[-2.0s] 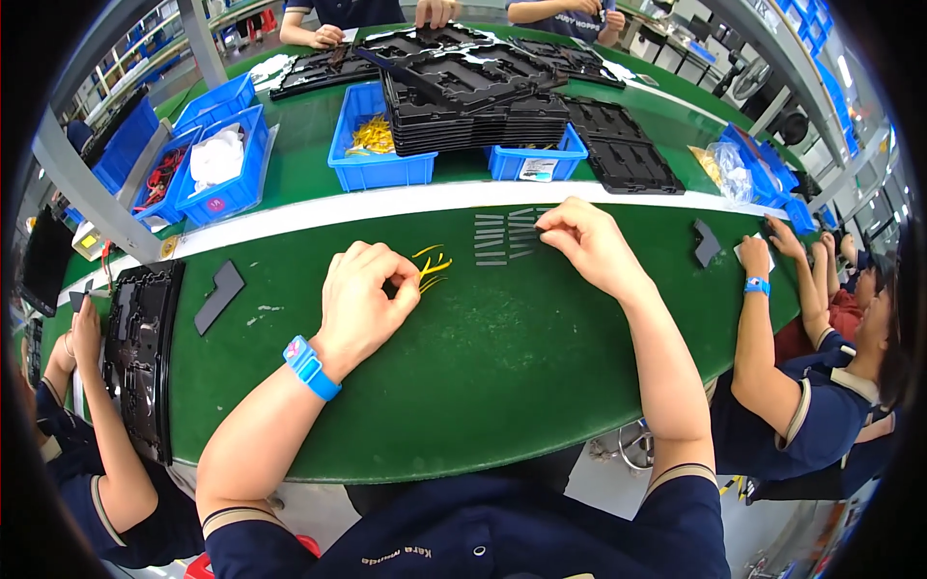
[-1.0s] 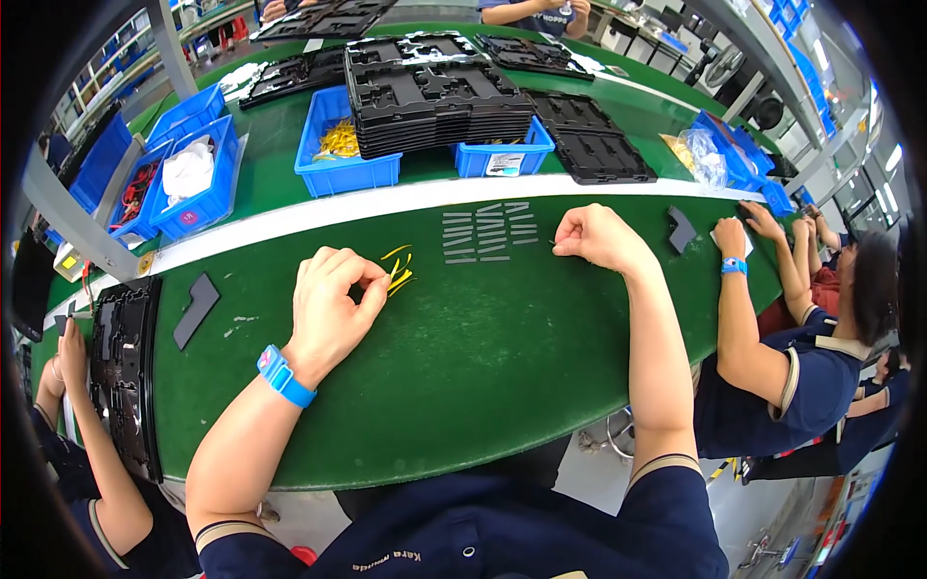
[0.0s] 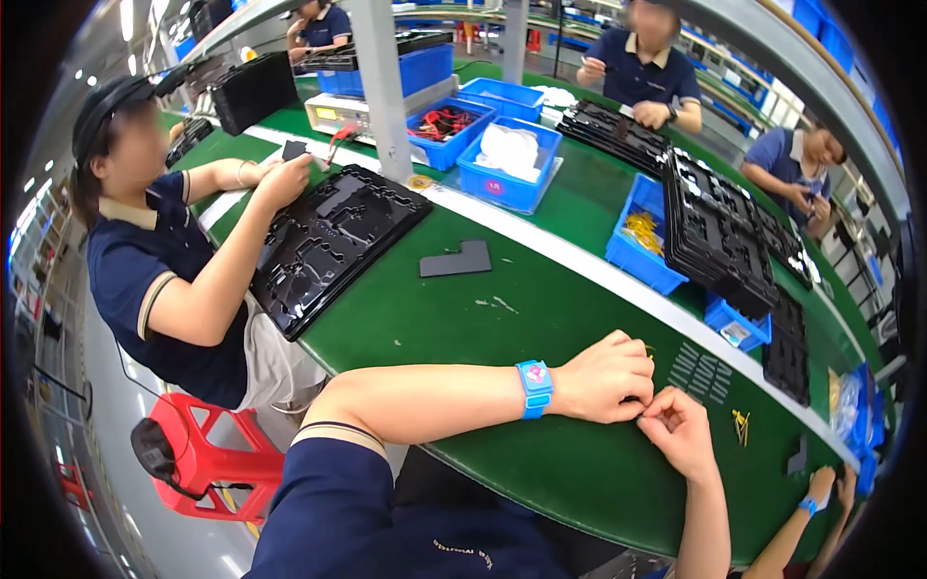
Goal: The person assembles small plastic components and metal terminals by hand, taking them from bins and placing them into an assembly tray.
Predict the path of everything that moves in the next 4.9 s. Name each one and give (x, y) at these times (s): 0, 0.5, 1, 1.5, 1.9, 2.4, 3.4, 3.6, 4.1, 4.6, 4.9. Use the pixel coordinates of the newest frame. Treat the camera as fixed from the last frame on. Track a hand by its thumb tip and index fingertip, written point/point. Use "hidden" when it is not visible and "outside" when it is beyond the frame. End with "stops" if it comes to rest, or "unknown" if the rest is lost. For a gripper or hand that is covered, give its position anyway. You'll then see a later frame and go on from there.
gray strip with yellow backing: (640, 415) (651, 397) (651, 408) (733, 382) (716, 399) stops
left hand: (634, 407)/(633, 402) (638, 404)/(638, 396) (636, 407)/(635, 404) (610, 354)/(613, 353) (608, 355)/(610, 354) (609, 358)/(611, 356) (611, 418)/(623, 409) (617, 408)/(622, 401) (617, 402)/(621, 397) stops
right hand: (640, 421)/(648, 416) (658, 406)/(660, 388) (648, 414)/(655, 407) (721, 386)/(728, 379) (710, 401)/(713, 398) (717, 416)/(724, 422) (641, 422)/(645, 413) (637, 420)/(642, 410) (633, 416)/(638, 406) stops

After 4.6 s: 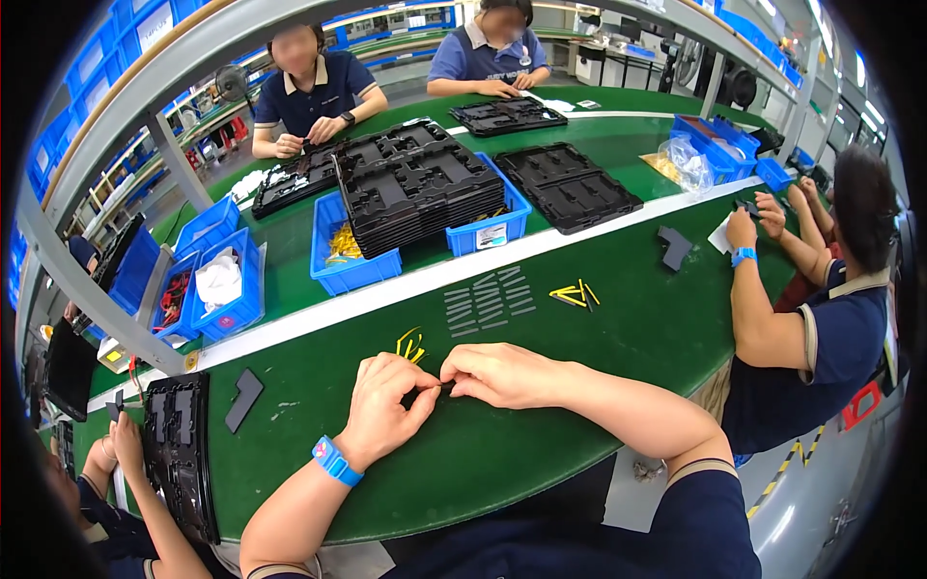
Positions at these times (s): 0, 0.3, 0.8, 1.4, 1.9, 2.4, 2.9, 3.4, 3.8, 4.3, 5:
gray strip with yellow backing: (443, 384) (443, 381) (439, 389) (468, 363) (478, 359) (478, 362) (472, 364) (464, 368) (453, 385) (455, 388) (445, 379)
left hand: (431, 391)/(428, 386) (430, 389)/(428, 385) (424, 390)/(424, 389) (403, 368)/(400, 370) (411, 374)/(403, 376) unknown
right hand: (455, 391)/(450, 378) (454, 387)/(447, 373) (450, 395)/(446, 383) (475, 360)/(472, 354) (489, 352)/(487, 349) (491, 357)/(488, 352) (482, 361)/(483, 352) (474, 367)/(468, 358) (463, 386)/(464, 378) (467, 386)/(462, 381) (454, 381)/(458, 371)

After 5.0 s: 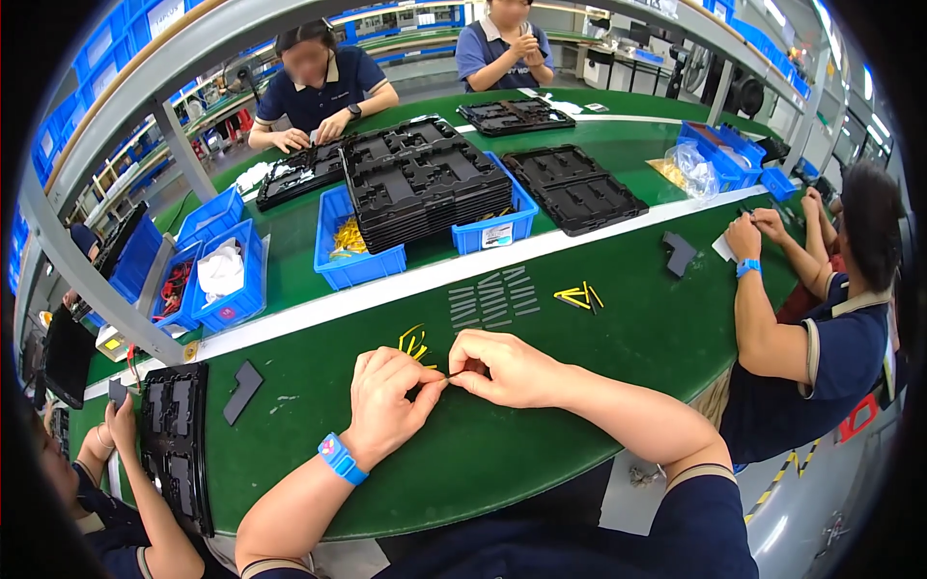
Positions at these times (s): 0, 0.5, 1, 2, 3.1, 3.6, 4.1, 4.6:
gray strip with yellow backing: (448, 376) (474, 334) (458, 346) (507, 292) hidden hidden hidden hidden
thin gray strip: hidden hidden hidden hidden hidden (471, 340) (479, 336) (472, 307)
left hand: (439, 384)/(434, 381) (425, 371)/(426, 349) (431, 376)/(432, 359) (392, 361)/(390, 363) (426, 384)/(426, 377) (419, 377)/(423, 354) unknown
right hand: (456, 378)/(461, 368) (485, 332)/(488, 324) (470, 349)/(473, 341) (510, 300)/(513, 294) (472, 346)/(471, 337) (475, 341)/(481, 332) (493, 322)/(493, 314) (475, 307)/(477, 303)

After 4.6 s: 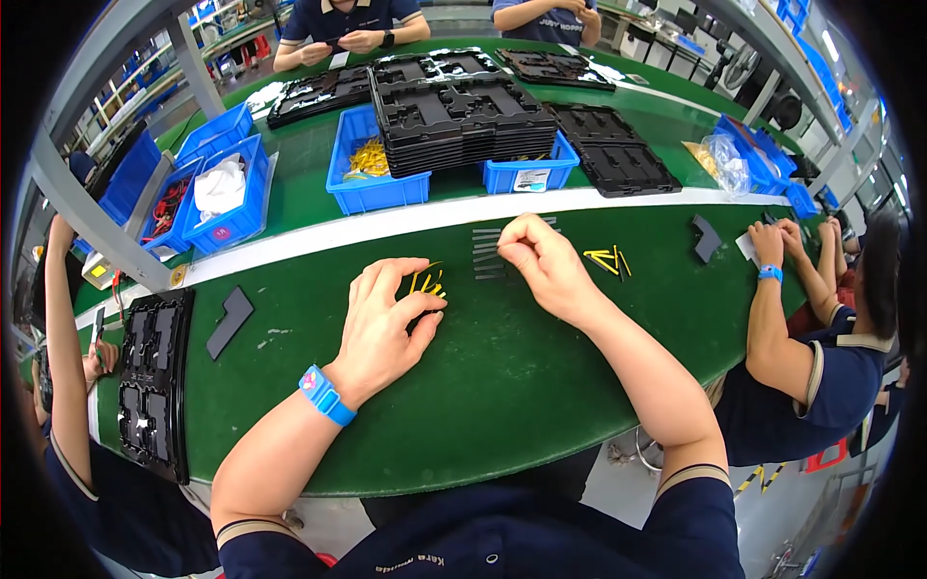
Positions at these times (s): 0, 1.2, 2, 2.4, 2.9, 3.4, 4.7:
gray strip with yellow backing: hidden hidden hidden (601, 272) (497, 319) (470, 323) (458, 312)
left hand: (431, 319)/(435, 306) (427, 320)/(433, 308) (436, 327)/(442, 315) (438, 328)/(444, 317) (441, 329)/(448, 320) (452, 335)/(455, 315) (421, 317)/(423, 314)
right hand: (500, 252)/(503, 249) (602, 249)/(606, 245) (600, 266)/(605, 264) (599, 264)/(610, 261) (506, 310)/(499, 300) (480, 333)/(478, 321) (485, 298)/(490, 291)

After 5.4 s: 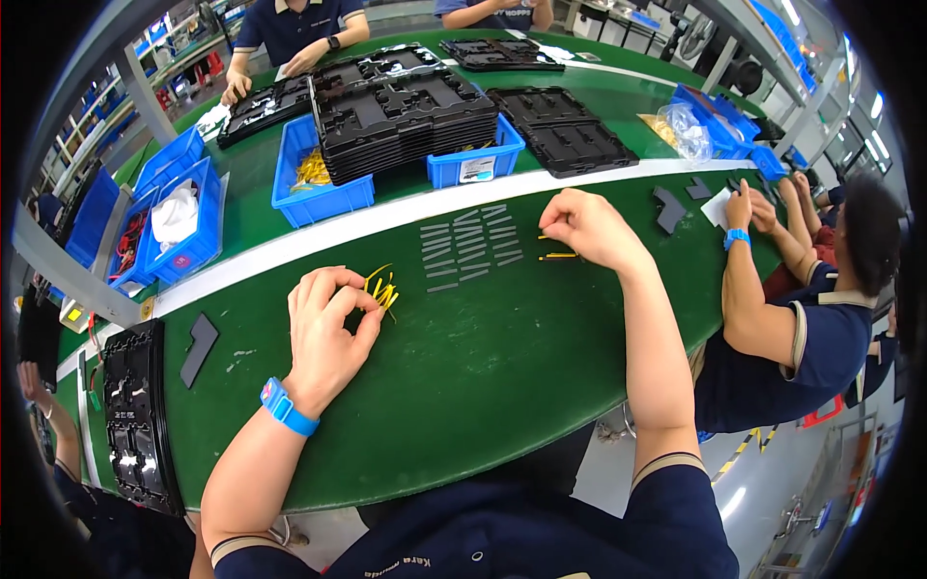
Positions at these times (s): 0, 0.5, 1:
gray strip with yellow backing: (547, 237) (543, 213) (495, 254)
right hand: (548, 232)/(548, 227) (545, 215)/(551, 212) (491, 266)/(477, 247)

